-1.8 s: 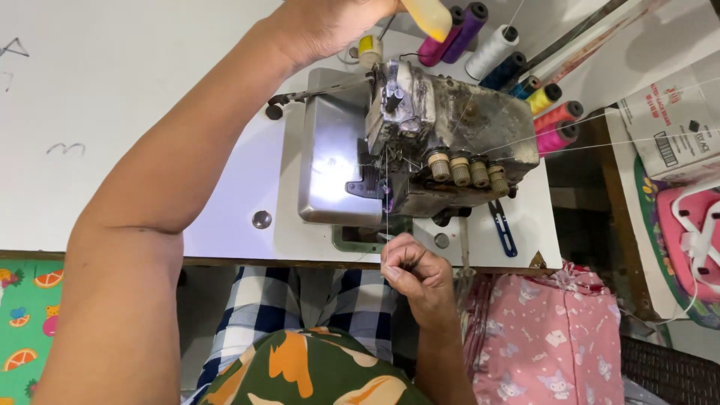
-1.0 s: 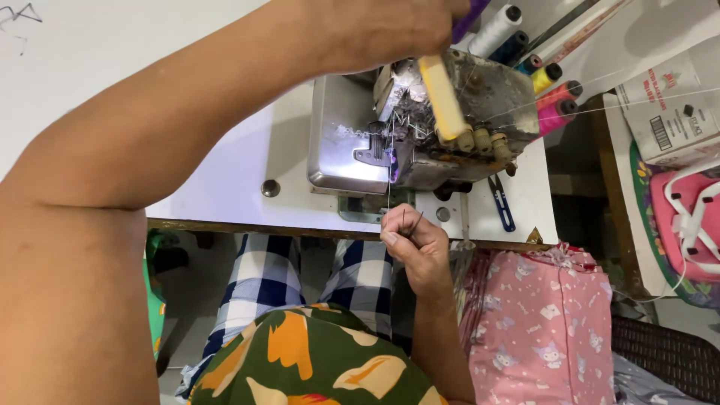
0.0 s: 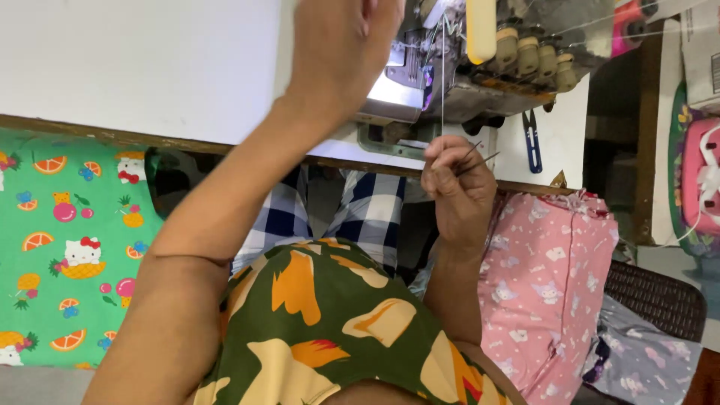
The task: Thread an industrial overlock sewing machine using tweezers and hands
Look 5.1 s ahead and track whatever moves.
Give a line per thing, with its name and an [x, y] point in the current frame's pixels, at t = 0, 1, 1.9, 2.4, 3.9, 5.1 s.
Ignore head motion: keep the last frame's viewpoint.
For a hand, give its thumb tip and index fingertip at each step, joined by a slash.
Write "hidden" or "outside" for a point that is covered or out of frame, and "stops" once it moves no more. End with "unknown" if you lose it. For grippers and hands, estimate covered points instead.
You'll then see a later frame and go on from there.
metal tweezers: [472, 159] [430, 162] [436, 162] [430, 165] [521, 118] [450, 128]
white sewing thread: [442, 107] [412, 120] [420, 117] [414, 117] [407, 48] [417, 90]
left hand: outside/[373, 21] [392, 37]/[386, 33] [253, 48]/[271, 53] [396, 50]/[398, 35] [381, 38]/[388, 45] [384, 74]/[408, 71]
right hand: [440, 165]/[438, 168] [402, 160]/[404, 165] [407, 166]/[404, 172] [400, 169]/[399, 174] [563, 62]/[564, 55] [410, 113]/[410, 115]

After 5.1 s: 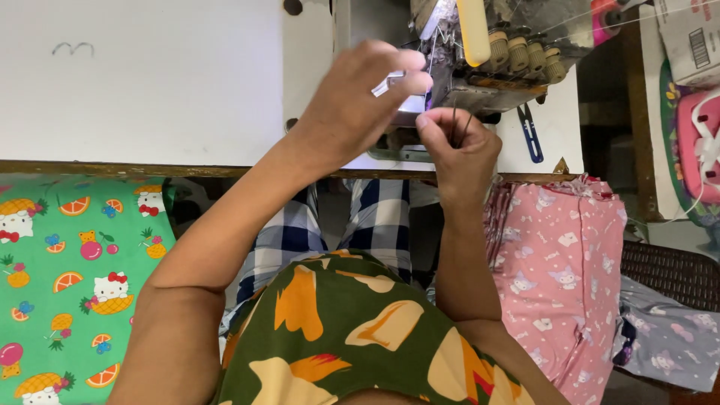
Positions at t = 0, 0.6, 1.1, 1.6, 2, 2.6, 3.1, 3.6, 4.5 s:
metal tweezers: [460, 126] [614, 129] [567, 146] [512, 165] [506, 160] hidden hidden hidden hidden
blue thread snips: [531, 134] [531, 134] [564, 131] [486, 170] [487, 159] [469, 160] [469, 155] [541, 132] hidden
white sewing thread: [428, 96] [440, 75] [431, 79] [433, 87] [440, 78] hidden hidden [430, 70] [428, 63]
left hand: [397, 85]/[423, 80] [432, 108]/[435, 122] [443, 117]/[423, 135] [440, 132]/[445, 139] [470, 130]/[456, 138] [458, 108]/[441, 121] [460, 105]/[447, 123] [434, 115]/[443, 116] [405, 114]/[427, 113]
right hand: [422, 117]/[422, 119] [593, 127]/[583, 126] [557, 140]/[567, 145] [496, 181]/[469, 164] [458, 158]/[461, 160] [459, 161]/[469, 162] [458, 146]/[461, 163] [530, 128]/[540, 146] [484, 72]/[522, 64]

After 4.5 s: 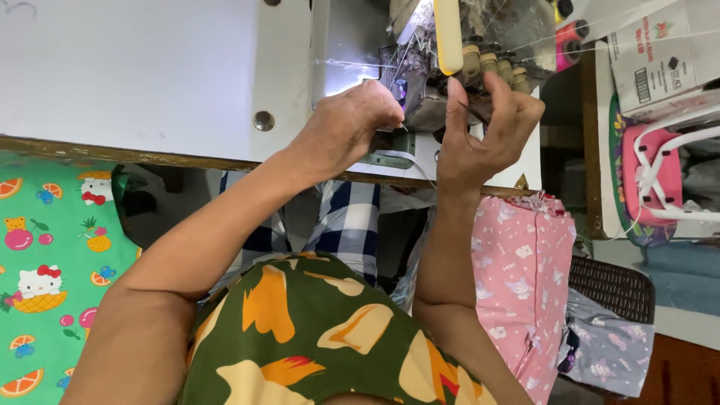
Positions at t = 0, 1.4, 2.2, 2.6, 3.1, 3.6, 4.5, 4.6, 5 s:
metal tweezers: hidden [396, 123] [422, 127] [415, 125] [415, 135] [415, 139] [405, 132] stops
white sewing thread: [399, 68] [398, 86] [412, 83] [410, 86] [404, 85] [407, 93] [396, 88] [395, 87] [392, 74]
left hand: [374, 117]/[396, 118] [389, 110]/[392, 122] [401, 105]/[407, 101] [396, 102]/[409, 107] [395, 103]/[404, 111] [399, 114]/[405, 125] [395, 110]/[396, 115] [394, 112]/[394, 121] [379, 92]/[387, 99]
right hand: [452, 83]/[488, 78] [437, 152]/[434, 133] [421, 138]/[428, 124] [423, 137]/[428, 130] [420, 144]/[427, 136] [415, 151]/[427, 141] [407, 145]/[413, 138] [407, 146]/[414, 138] [398, 150]/[407, 130]

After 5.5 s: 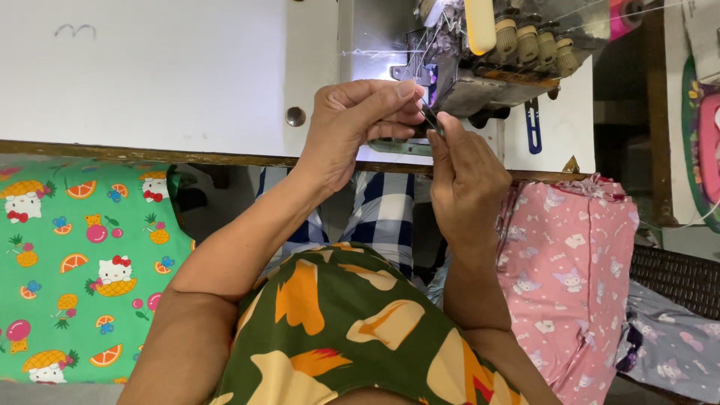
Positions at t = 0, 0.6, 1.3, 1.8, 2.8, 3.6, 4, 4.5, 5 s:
metal tweezers: [432, 118] [439, 109] [437, 119] [445, 97] [439, 77] [440, 73] stops
white sewing thread: [421, 68] [421, 68] [420, 65] [431, 63] [433, 48] stops
left hand: [404, 93]/[418, 89] [385, 73]/[399, 70] [422, 85]/[424, 95] [399, 45]/[410, 37] [406, 48]/[423, 41] [407, 48]/[426, 41] [408, 50]/[424, 41] [404, 36]/[423, 37] [424, 42]/[414, 48]
right hand: [432, 136]/[441, 117] [442, 131]/[449, 117] [437, 134]/[446, 119] [451, 120]/[445, 126] [439, 97]/[437, 134] [440, 97]/[443, 133] [440, 96]/[441, 132] [442, 91]/[447, 128] [446, 95]/[452, 118]

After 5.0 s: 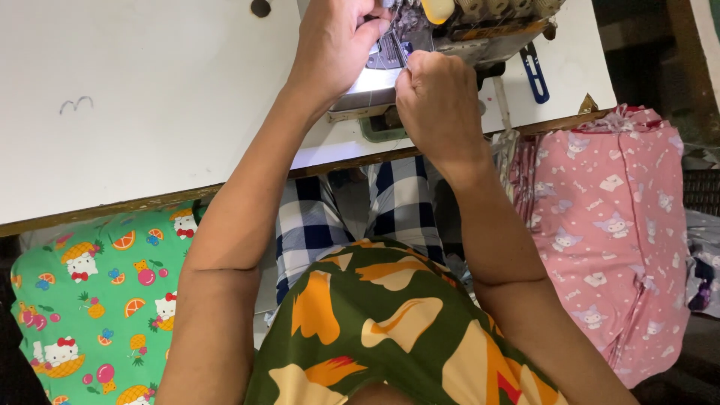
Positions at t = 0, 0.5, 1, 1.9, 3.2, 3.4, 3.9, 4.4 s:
metal tweezers: [402, 53] [403, 52] [401, 53] [400, 53] [403, 42] [403, 38] stops
white sewing thread: [391, 29] [393, 27] [393, 26] [392, 29] [364, 26] [363, 26] [370, 37] [362, 42]
left hand: [384, 25]/[375, 34] [387, 23]/[387, 28] [387, 26]/[393, 18] [374, 28]/[378, 24] [335, 28]/[346, 27] [331, 23]/[342, 25] [313, 14]/[324, 26] [320, 31]/[328, 38]
right hand: [420, 72]/[429, 95] [419, 70]/[426, 96] [417, 68]/[426, 96] [415, 70]/[429, 96] [405, 65]/[415, 102] [405, 62]/[415, 100] [401, 65]/[400, 94] [403, 64]/[396, 93]

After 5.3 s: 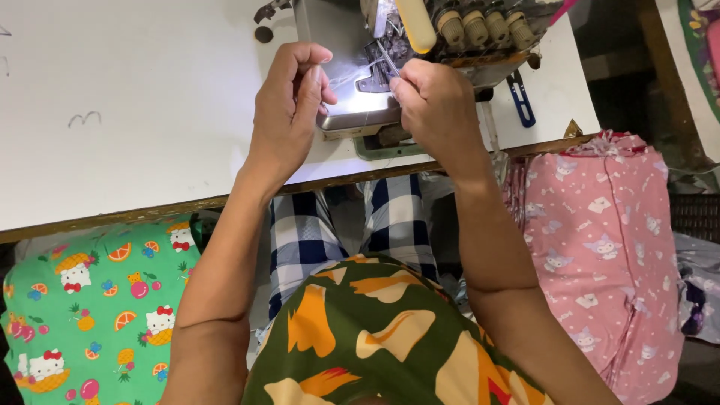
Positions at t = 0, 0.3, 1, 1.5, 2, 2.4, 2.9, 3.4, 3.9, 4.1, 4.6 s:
metal tweezers: [389, 62] [394, 73] [401, 83] [439, 120] [437, 118] [422, 116] [414, 111] [420, 115] [401, 108] [393, 105] [392, 100]
white sewing thread: [351, 75] [348, 74] [365, 59] [379, 46] [370, 67] [378, 69] [377, 66] [385, 93] [363, 59] [367, 63] [367, 65]
left hand: [315, 72]/[327, 61] [306, 74]/[321, 65] [356, 41]/[370, 64] [387, 98]/[392, 85] [374, 123]/[382, 116] [380, 94]/[383, 98] [377, 87]/[380, 89] [366, 78]/[375, 78] [361, 71]/[371, 70] [367, 76]/[374, 75] [360, 75]/[374, 75]
right hand: [395, 82]/[422, 105] [405, 93]/[421, 125] [411, 99]/[427, 124] [438, 137]/[432, 122] [432, 133]/[424, 121] [393, 129]/[401, 104] [384, 99]/[389, 103] [393, 106]/[394, 113] [398, 121]/[398, 102] [402, 121]/[401, 98] [402, 115]/[398, 99]

